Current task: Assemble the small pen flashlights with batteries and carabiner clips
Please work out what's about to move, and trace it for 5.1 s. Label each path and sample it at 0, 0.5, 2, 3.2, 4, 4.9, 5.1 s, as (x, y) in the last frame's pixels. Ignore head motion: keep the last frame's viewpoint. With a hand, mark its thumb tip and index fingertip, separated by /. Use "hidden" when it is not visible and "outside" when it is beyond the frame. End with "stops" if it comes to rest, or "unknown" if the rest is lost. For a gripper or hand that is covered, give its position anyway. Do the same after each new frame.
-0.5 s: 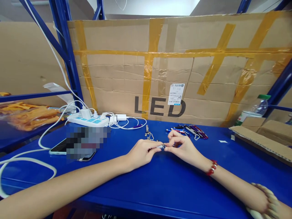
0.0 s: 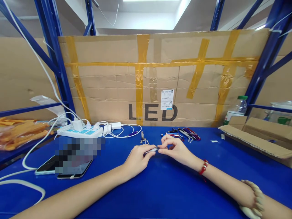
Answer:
silver pen flashlight: (152, 150) (155, 156) (156, 157) (144, 139) (144, 139) (138, 138) (139, 137)
button cell battery: (157, 148) (160, 156) (160, 157) hidden hidden hidden hidden
left hand: (155, 151)/(160, 150) (156, 157)/(163, 155) (156, 158)/(161, 160) (147, 138)/(149, 139) (147, 140)/(147, 140) (141, 139)/(144, 139) (141, 140)/(145, 139)
right hand: (157, 151)/(160, 152) (159, 161)/(163, 158) (160, 159)/(164, 160) (159, 150)/(158, 143) (164, 141)/(161, 138) (143, 147)/(141, 138) (148, 142)/(145, 139)

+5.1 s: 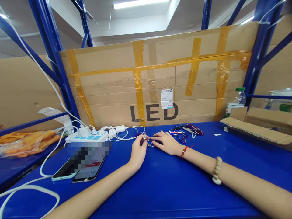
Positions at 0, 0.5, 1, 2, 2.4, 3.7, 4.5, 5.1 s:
silver pen flashlight: (144, 138) (144, 138) (143, 139) (149, 142) (148, 142) (146, 142) (145, 140) (147, 143)
left hand: (146, 140)/(150, 139) (147, 141)/(150, 140) (149, 142)/(150, 141) (155, 143)/(156, 142) (153, 143)/(154, 144) (151, 142)/(153, 142) (150, 137)/(151, 141) (154, 136)/(154, 144)
right hand: (153, 142)/(150, 139) (156, 138)/(154, 141) (157, 141)/(154, 140) (156, 138)/(155, 138) (151, 139)/(150, 139) (161, 137)/(159, 137) (158, 139)/(161, 139) (158, 144)/(152, 141)

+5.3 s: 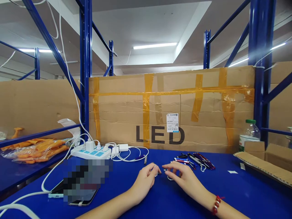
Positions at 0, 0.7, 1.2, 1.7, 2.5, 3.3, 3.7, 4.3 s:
silver pen flashlight: (153, 170) (159, 176) (159, 178) (161, 174) (163, 178) (164, 186) (163, 184) (159, 179)
button cell battery: (165, 170) (165, 171) (165, 174) (164, 174) (167, 176) (168, 186) (168, 184) (165, 177)
left hand: (160, 164)/(161, 174) (163, 175)/(165, 177) (164, 177)/(165, 182) (163, 173)/(164, 183) (164, 176)/(169, 183) (164, 187)/(165, 192) (166, 185)/(168, 188) (164, 180)/(163, 181)
right hand: (165, 170)/(160, 167) (164, 169)/(162, 169) (164, 173)/(161, 172) (165, 173)/(162, 172) (170, 179)/(166, 182) (167, 186)/(170, 192) (165, 185)/(172, 190) (166, 176)/(164, 177)

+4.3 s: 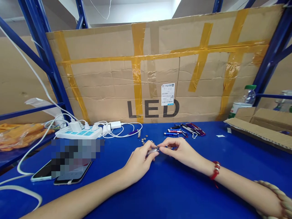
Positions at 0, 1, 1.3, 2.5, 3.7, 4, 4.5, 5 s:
silver pen flashlight: (152, 151) (145, 144) (145, 145) (146, 145) (150, 150) (150, 149) (154, 149) (155, 147)
end cap with silver carabiner: hidden (163, 152) (161, 152) (159, 154) (162, 156) (160, 147) (159, 142) (158, 143)
left hand: (157, 152)/(156, 152) (154, 148)/(149, 148) (152, 148)/(149, 148) (155, 149)/(150, 149) (156, 150)/(152, 154) (157, 148)/(154, 154) (159, 150)/(158, 155) (158, 149)/(158, 155)
right hand: (159, 148)/(157, 149) (166, 154)/(159, 150) (163, 154)/(160, 154) (159, 152)/(157, 154) (160, 157)/(159, 161) (160, 149)/(158, 152) (163, 146)/(154, 139) (162, 147)/(154, 145)

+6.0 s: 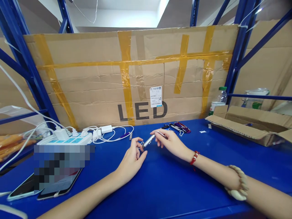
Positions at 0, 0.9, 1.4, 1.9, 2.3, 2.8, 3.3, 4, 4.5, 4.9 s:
silver pen flashlight: (149, 141) (188, 126) hidden hidden hidden hidden hidden hidden hidden hidden
end cap with silver carabiner: (160, 134) (194, 123) (192, 126) (190, 129) stops
silver pen flashlight: (131, 136) (131, 136) hidden hidden hidden (141, 143) (139, 146) (138, 139) (131, 135) (132, 136)
end cap with silver carabiner: (142, 144) (142, 144) (142, 144) (142, 144) (142, 144) (142, 144) (142, 144) (147, 153) (151, 151) (151, 151)
left hand: (146, 150)/(144, 141) (143, 150)/(144, 143) (133, 144)/(136, 139) (135, 144)/(135, 139) (137, 146)/(137, 142) (142, 152)/(145, 153) (140, 151)/(140, 143) (134, 139)/(136, 144) (129, 136)/(132, 145) (133, 138)/(133, 145)
right hand: (155, 133)/(150, 134) (192, 122)/(188, 121) (181, 124)/(177, 123) (160, 136)/(156, 139) (156, 142)/(151, 143) (156, 144)/(151, 145) (156, 145)/(151, 146) (156, 144)/(151, 146) (153, 147)/(147, 145) (148, 159)/(141, 160)

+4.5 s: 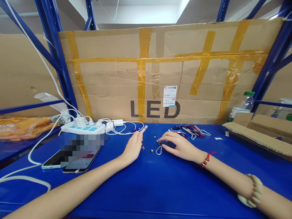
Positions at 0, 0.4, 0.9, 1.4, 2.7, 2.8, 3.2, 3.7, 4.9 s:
silver pen flashlight: (143, 130) (144, 131) (148, 133) (146, 133) (154, 142) (154, 142) (154, 142) (144, 134) (143, 136)
button cell battery: (152, 150) (152, 150) (157, 149) (157, 148) (157, 141) (158, 141) (158, 142) hidden hidden
left hand: (141, 131)/(142, 140) (144, 133)/(144, 140) (150, 135)/(148, 141) (147, 134)/(151, 137) (155, 143)/(158, 147) (155, 142)/(158, 146) (155, 143)/(158, 147) (145, 135)/(145, 141) (147, 144)/(146, 142)
right hand: (164, 145)/(158, 142) (158, 156)/(151, 155) (159, 151)/(154, 150) (159, 151)/(154, 148) (161, 142)/(158, 141) (161, 143)/(158, 141) (161, 144)/(159, 145) (161, 145)/(155, 138) (160, 150)/(156, 151)

